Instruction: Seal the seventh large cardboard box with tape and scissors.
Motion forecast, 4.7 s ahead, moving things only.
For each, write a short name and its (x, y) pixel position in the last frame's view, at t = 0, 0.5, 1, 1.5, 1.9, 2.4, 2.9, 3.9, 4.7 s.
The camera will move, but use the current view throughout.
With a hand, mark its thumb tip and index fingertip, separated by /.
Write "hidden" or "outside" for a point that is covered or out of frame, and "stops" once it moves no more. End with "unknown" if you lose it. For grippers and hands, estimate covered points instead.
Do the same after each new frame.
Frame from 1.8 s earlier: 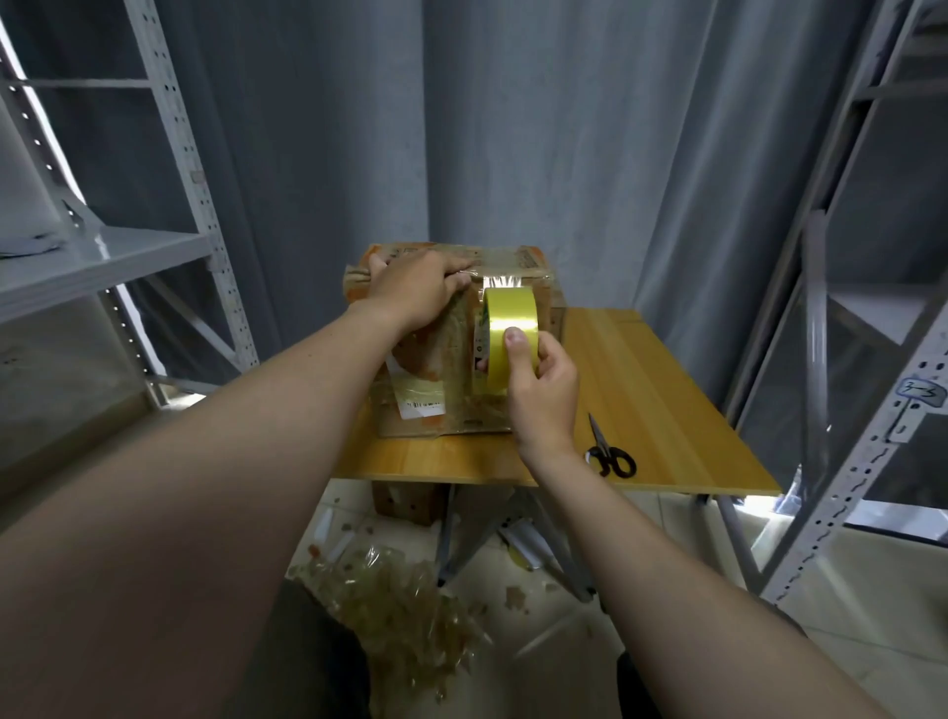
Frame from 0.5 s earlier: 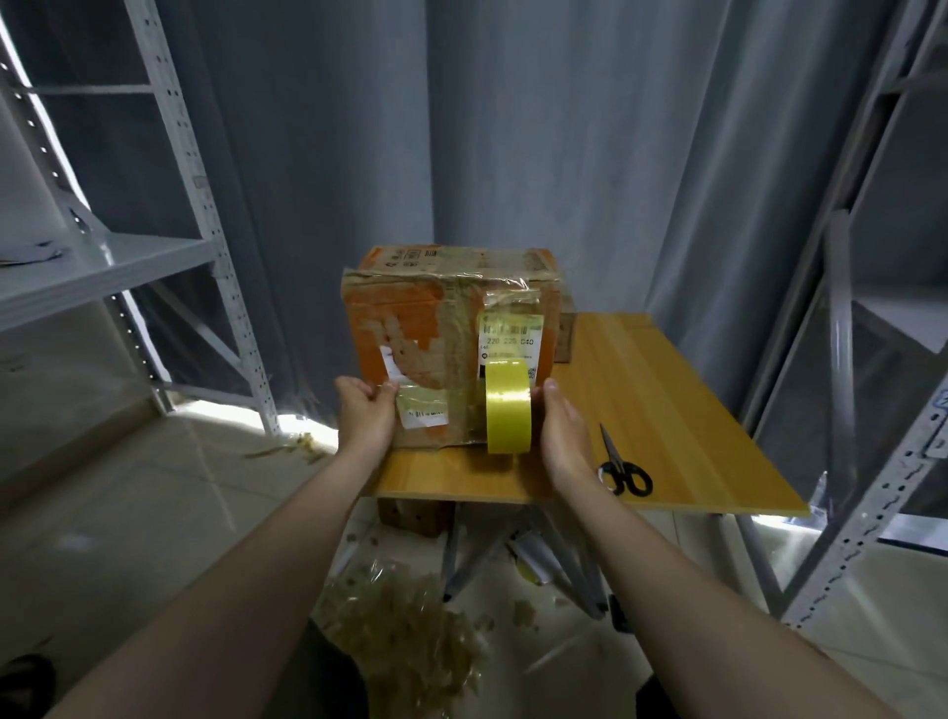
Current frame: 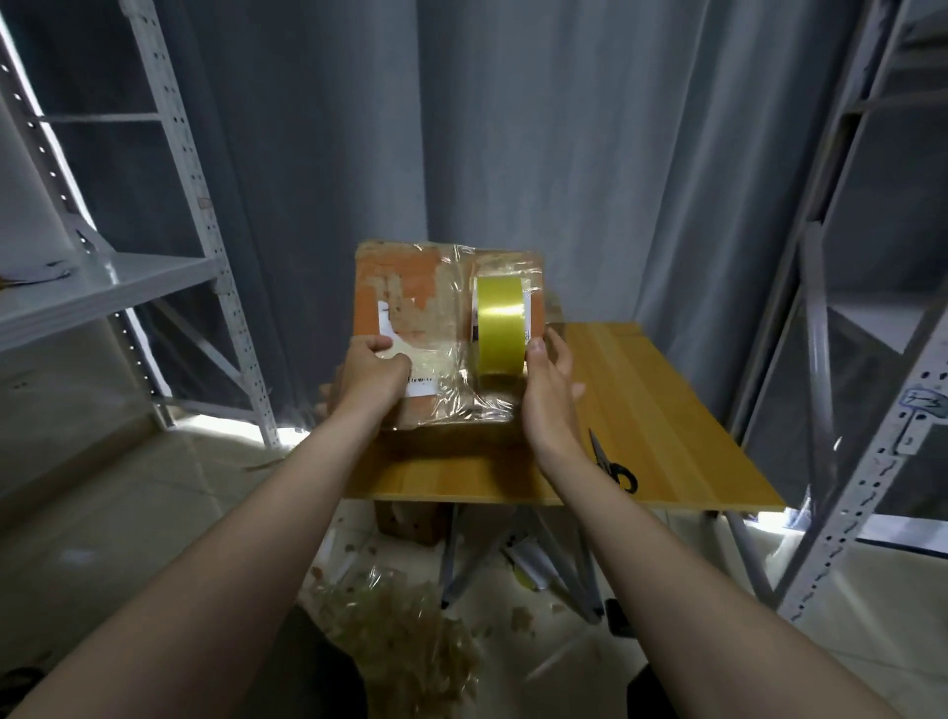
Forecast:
large orange-printed cardboard box: (447, 341) (468, 396) (466, 402) (468, 404) (467, 400) (470, 398) (474, 393) (460, 385) (463, 352)
yellow tape roll: (501, 323) (499, 309) (501, 312) (504, 324) (517, 331) (524, 373) (527, 466) (515, 451) (522, 251)
left hand: (405, 362)/(394, 345) (449, 357)/(426, 361) (519, 387)/(484, 352) (512, 388)/(491, 356) (492, 381)/(482, 364) (496, 375)/(491, 368) (493, 376)/(481, 359) (403, 415)/(380, 388) (437, 268)/(443, 285)
right hand: (538, 339)/(545, 326) (510, 306)/(510, 313) (499, 316)/(506, 332) (507, 323)/(503, 343) (523, 299)/(536, 338) (519, 335)/(516, 373) (532, 425)/(522, 457) (560, 382)/(518, 407) (561, 224)/(529, 272)

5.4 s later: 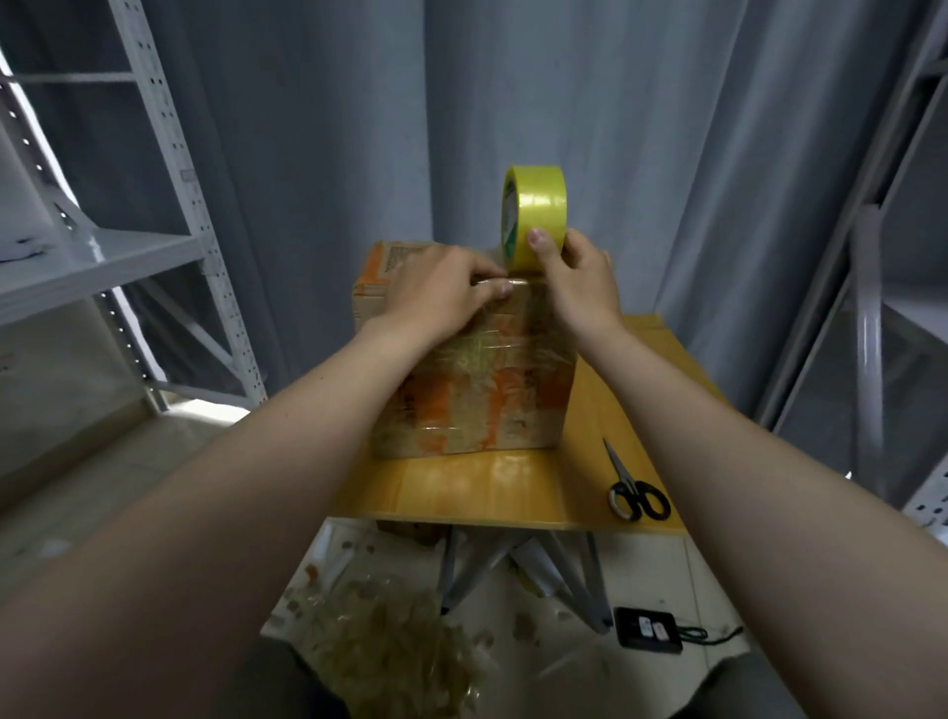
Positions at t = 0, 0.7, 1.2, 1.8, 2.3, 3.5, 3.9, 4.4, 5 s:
large orange-printed cardboard box: (467, 353) (468, 352) (471, 351) (470, 347) (472, 345) (465, 412) (457, 403) (458, 393) (460, 390)
yellow tape roll: (533, 218) (550, 269) (540, 397) (525, 432) (528, 428) (523, 325) (519, 307) (527, 319) (537, 346)
left hand: (516, 283)/(505, 271) (501, 281)/(509, 268) (495, 280)/(501, 266) (405, 208)/(391, 177) (391, 367)/(382, 400) (418, 362)/(378, 360) (513, 405)/(487, 351) (512, 385)/(486, 339) (513, 381)/(496, 351)
right hand: (532, 218)/(534, 262) (566, 231)/(559, 286) (546, 381)/(533, 405) (554, 402)/(545, 425) (577, 375)/(546, 393) (527, 326)/(525, 336) (533, 309)/(531, 330) (538, 289)/(545, 339) (542, 308)/(529, 361)

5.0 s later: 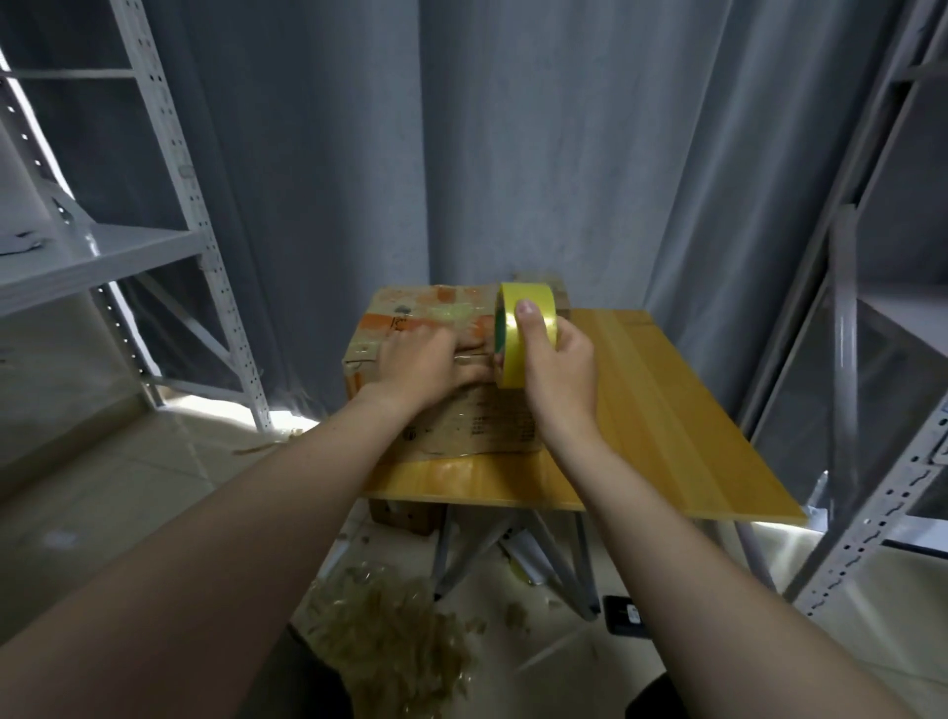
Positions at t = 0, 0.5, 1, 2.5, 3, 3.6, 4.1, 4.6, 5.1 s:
yellow tape roll: (524, 334) (519, 414) (512, 479) (485, 497) (485, 497) (484, 496) (484, 498) (471, 532) (490, 489)
black-handled scissors: (612, 484) (612, 484) (612, 484) (604, 478) (567, 416) (568, 456) (558, 443) (579, 414) (609, 467)
left hand: (502, 368)/(486, 342) (488, 369)/(481, 333) (487, 369)/(480, 335) (496, 436)/(497, 454) (491, 443)/(493, 447) (491, 441)/(493, 441) (494, 440)/(495, 443) (491, 472)/(492, 476) (500, 427)/(515, 433)
right hand: (528, 297)/(516, 348) (527, 373)/(506, 409) (512, 418)/(495, 456) (607, 471)/(627, 483) (555, 438)/(553, 445) (558, 477)/(562, 457) (549, 468)/(565, 454) (573, 427)/(591, 411) (602, 452)/(626, 462)

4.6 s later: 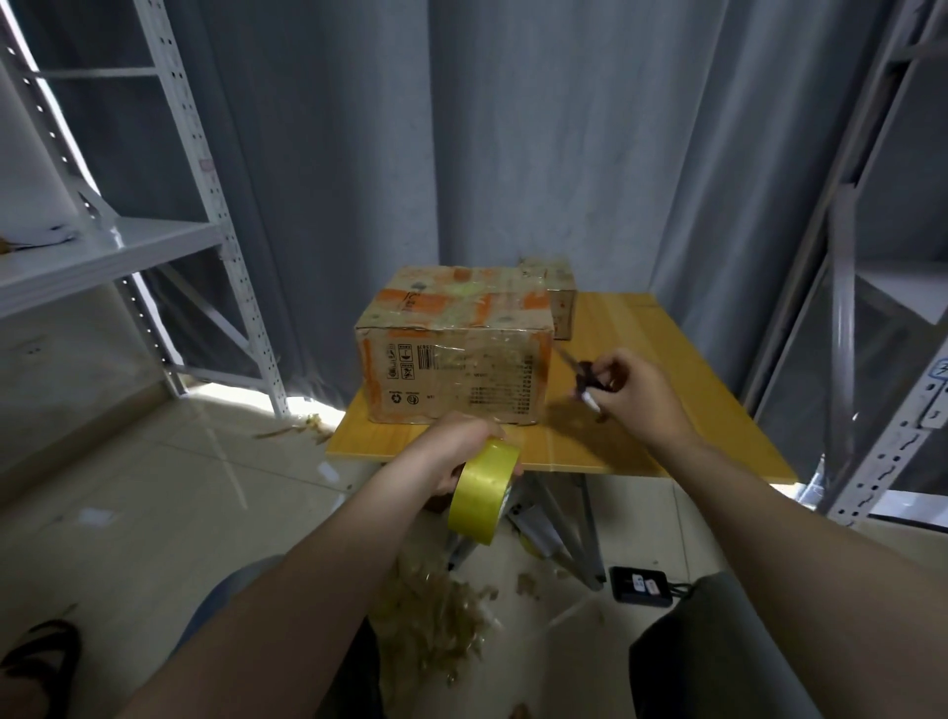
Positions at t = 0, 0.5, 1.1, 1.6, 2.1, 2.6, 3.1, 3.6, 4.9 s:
large orange-printed cardboard box: (456, 342) (456, 342) (456, 342) (456, 342) (456, 342) (468, 338) (466, 371) (466, 375) (474, 387)
yellow tape roll: (484, 491) (502, 449) (499, 421) (564, 413) (670, 340) (646, 364) stops
black-handled scissors: (584, 378) (612, 430) (621, 432) stops
left hand: (503, 434)/(504, 439) (511, 391)/(524, 395) (491, 362)/(478, 348) (549, 354)/(548, 362) (656, 304)/(633, 301) (448, 298)/(406, 285) (447, 328)/(420, 306) (473, 283)/(461, 280) (474, 283)/(449, 278)
right hand: (578, 393)/(595, 378) (606, 419)/(628, 427) (511, 358)/(516, 369) (554, 346)/(558, 353) (651, 303)/(680, 288) (551, 298)/(560, 299) (488, 288)/(522, 277) (469, 326)/(491, 301) (511, 268)/(523, 284)

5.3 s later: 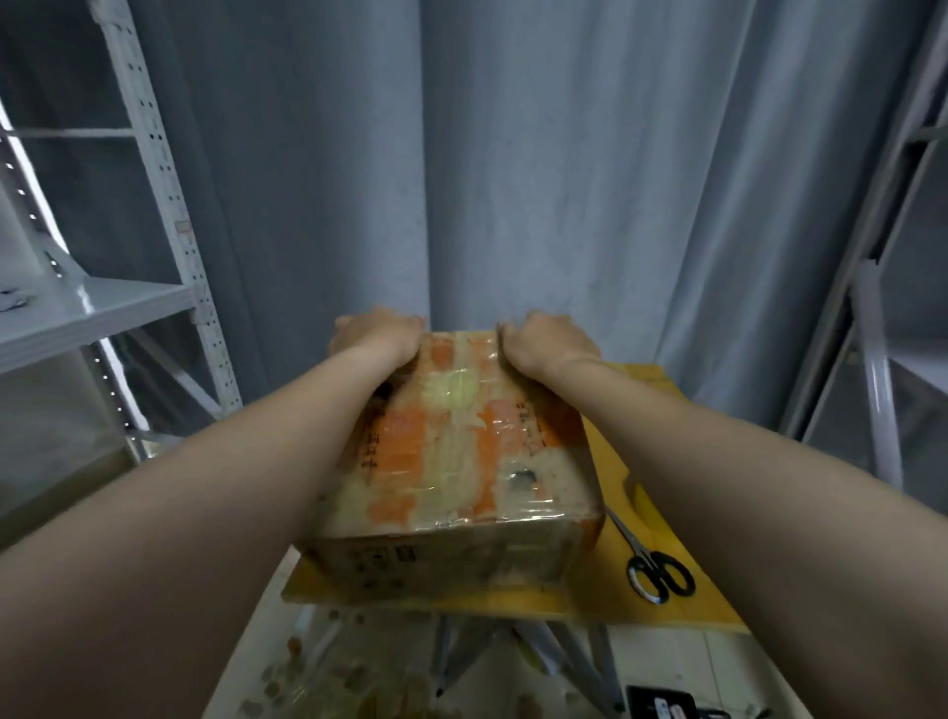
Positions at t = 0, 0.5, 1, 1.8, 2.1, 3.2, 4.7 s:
large orange-printed cardboard box: (459, 467) (480, 461) (481, 459) (486, 451) (490, 447) (489, 523) (484, 499)
left hand: (417, 311)/(381, 326) (395, 339)/(391, 340) (466, 326)/(467, 292) (474, 317)/(462, 325) (473, 319)/(455, 316) (399, 482)/(377, 421) (470, 383)/(451, 371)
right hand: (507, 316)/(528, 330) (546, 298)/(584, 312) (492, 336)/(521, 328) (541, 315)/(550, 319) (547, 304)/(558, 302) (531, 413)/(566, 416) (521, 369)/(518, 381)

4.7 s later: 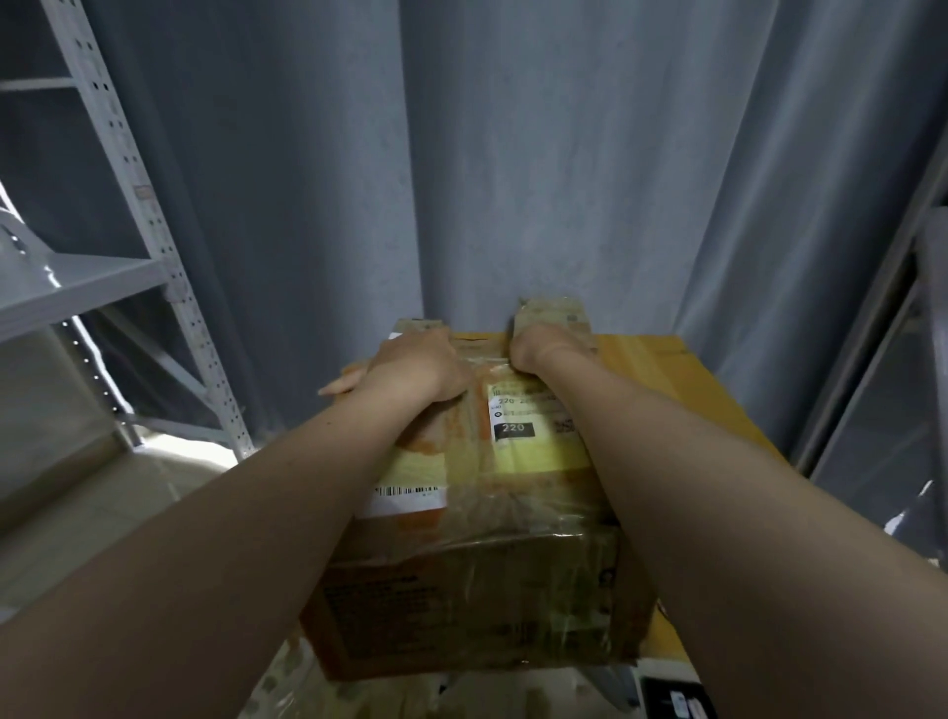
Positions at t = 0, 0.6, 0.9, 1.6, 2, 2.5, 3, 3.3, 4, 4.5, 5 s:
large orange-printed cardboard box: (481, 504) (487, 504) (464, 450) (472, 501) (470, 497) (477, 487) (480, 480) (479, 478) (496, 435) (479, 542) (494, 478)
left hand: (463, 366)/(442, 352) (411, 337)/(360, 333) (352, 279)/(319, 285) (337, 313)/(315, 353) (450, 326)/(447, 275) (480, 318)/(455, 308) (478, 320)/(451, 311) (475, 317)/(449, 297) (341, 284)/(236, 320) (331, 488)/(336, 541) (319, 469)/(325, 484)
right hand: (525, 348)/(521, 361) (562, 370)/(552, 381) (555, 277)/(559, 307) (602, 261)/(633, 250) (495, 330)/(543, 297) (533, 300)/(582, 311) (584, 306)/(589, 297) (582, 296)/(594, 289) (656, 295)/(690, 303) (636, 485)/(635, 497) (700, 432)/(675, 445)

